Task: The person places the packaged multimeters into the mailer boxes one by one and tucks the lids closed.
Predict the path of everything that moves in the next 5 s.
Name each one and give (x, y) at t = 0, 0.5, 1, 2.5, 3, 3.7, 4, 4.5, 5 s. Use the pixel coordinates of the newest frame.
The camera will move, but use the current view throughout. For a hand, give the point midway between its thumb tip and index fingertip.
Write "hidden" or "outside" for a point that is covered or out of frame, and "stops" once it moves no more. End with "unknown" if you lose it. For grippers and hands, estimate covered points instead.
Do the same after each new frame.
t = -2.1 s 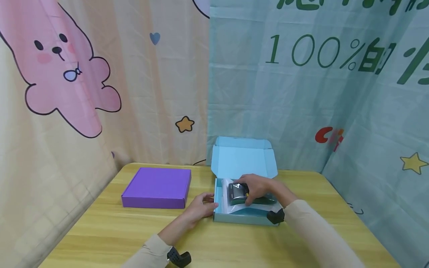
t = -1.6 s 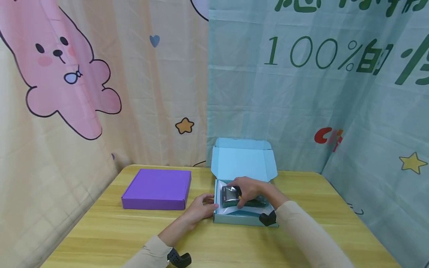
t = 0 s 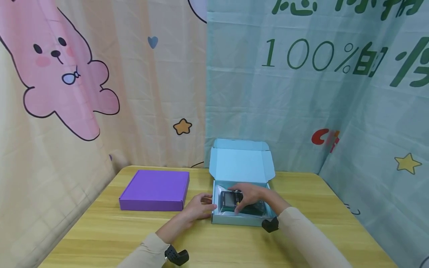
left hand: (213, 203) (210, 187) (202, 166) (215, 168) (216, 173) (216, 178) (216, 181) (216, 183) (213, 173)
right hand: (229, 201) (237, 190) (250, 170) (269, 166) (269, 170) (269, 175) (269, 179) (271, 183) (279, 177)

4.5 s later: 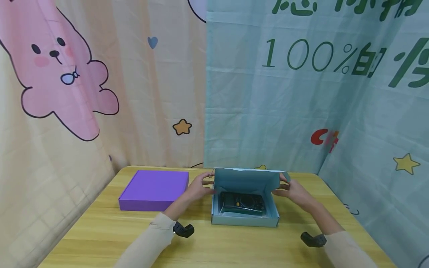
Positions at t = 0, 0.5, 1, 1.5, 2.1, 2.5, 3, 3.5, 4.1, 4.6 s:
light blue mailer box: (245, 198) (245, 199) (245, 202) (245, 203) (246, 204) (245, 204) stops
left hand: (215, 184) (213, 174) (213, 182) (213, 191) (212, 201) (213, 204) (214, 206) (215, 212) (215, 212) (210, 222)
right hand: (270, 184) (278, 177) (278, 184) (280, 192) (278, 202) (277, 207) (272, 206) (268, 213) (252, 215) (253, 215)

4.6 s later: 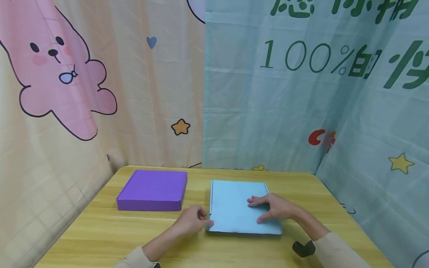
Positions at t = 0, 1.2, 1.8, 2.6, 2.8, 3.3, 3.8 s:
left hand: (208, 221) (213, 208) (221, 215) (221, 215) (217, 210) (211, 215) (214, 216)
right hand: (251, 214) (261, 207) (275, 222) (274, 224) (275, 221) (272, 219) (270, 220)

